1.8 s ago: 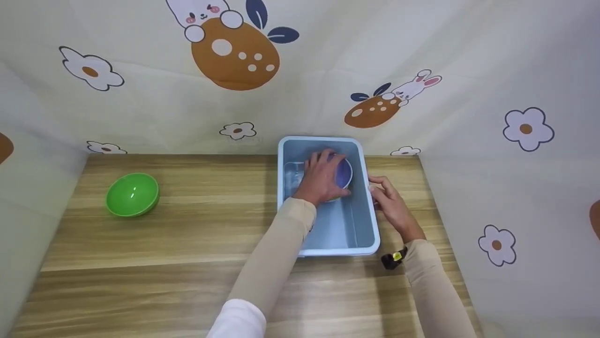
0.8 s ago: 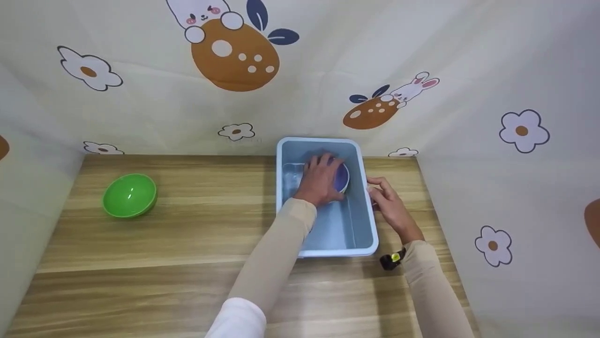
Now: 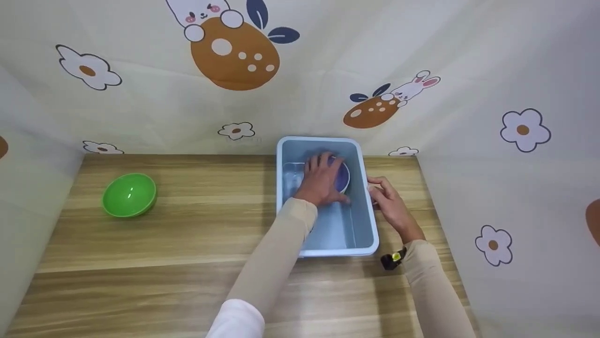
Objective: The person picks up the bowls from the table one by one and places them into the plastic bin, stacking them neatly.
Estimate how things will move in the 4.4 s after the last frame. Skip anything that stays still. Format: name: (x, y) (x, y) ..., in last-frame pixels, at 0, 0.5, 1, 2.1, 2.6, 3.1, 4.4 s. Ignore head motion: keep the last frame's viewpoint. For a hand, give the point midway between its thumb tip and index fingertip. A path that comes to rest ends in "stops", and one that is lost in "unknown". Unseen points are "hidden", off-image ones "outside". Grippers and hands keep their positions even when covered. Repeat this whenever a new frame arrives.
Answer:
left hand: (344, 181) (345, 173) (343, 154) (286, 139) (250, 146) (220, 151) (148, 172)

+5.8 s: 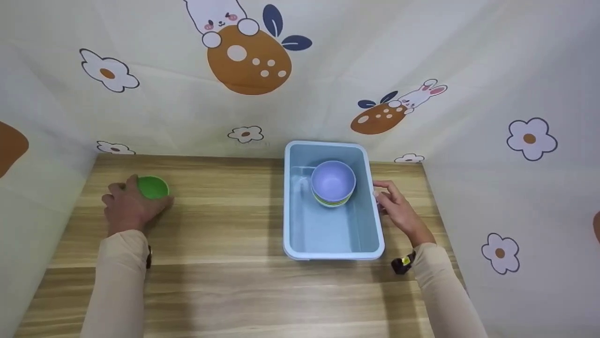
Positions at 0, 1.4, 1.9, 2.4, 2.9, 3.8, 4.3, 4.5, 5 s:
green bowl: (144, 195) (152, 191) (155, 184) (167, 177) (186, 167) (228, 158) (253, 159) (263, 155) (292, 147)
left hand: (150, 189) (156, 187) (160, 180) (172, 173) (192, 164) (234, 160) (258, 161) (269, 159) (297, 150)

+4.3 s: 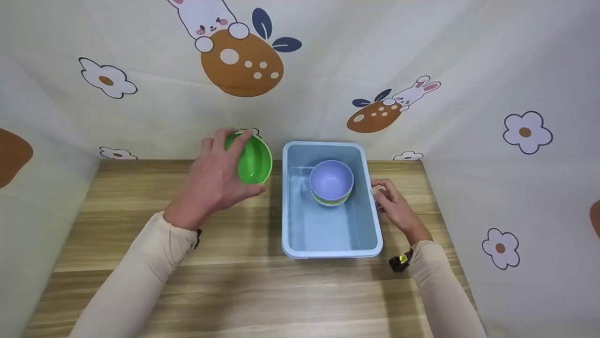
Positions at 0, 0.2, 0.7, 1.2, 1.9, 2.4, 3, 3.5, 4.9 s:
green bowl: (247, 159) (256, 155) (283, 146) (306, 143) (321, 153) (324, 151) (329, 157) (331, 165) (333, 176)
left hand: (254, 162) (264, 159) (292, 150) (314, 145) (330, 153) (332, 150) (336, 156) (338, 163) (342, 177)

